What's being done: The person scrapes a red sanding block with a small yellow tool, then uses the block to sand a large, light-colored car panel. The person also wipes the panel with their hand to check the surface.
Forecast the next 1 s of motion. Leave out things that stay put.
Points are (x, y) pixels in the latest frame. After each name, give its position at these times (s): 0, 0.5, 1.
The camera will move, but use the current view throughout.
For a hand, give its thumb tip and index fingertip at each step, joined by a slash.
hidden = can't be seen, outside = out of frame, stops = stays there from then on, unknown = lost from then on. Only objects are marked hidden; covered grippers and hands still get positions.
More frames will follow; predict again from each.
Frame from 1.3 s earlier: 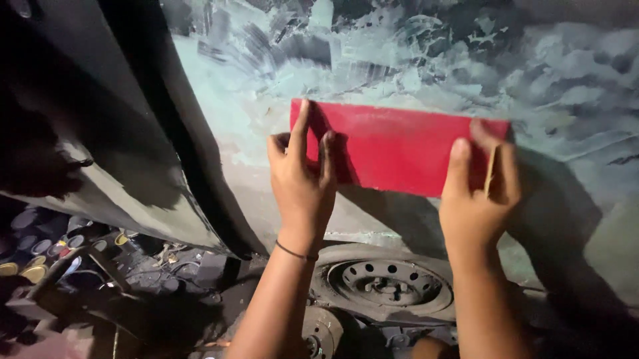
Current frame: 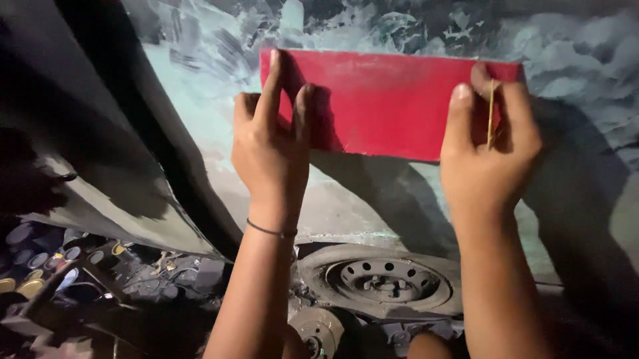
red sanding block: (389, 106) (367, 175) (360, 234)
small yellow scraper: (492, 115) (447, 193) (434, 243)
left hand: (307, 91)/(276, 56) (305, 161)/(282, 135) (307, 224)/(286, 200)
right hand: (468, 89)/(470, 84) (427, 168)/(431, 163) (414, 221)/(416, 212)

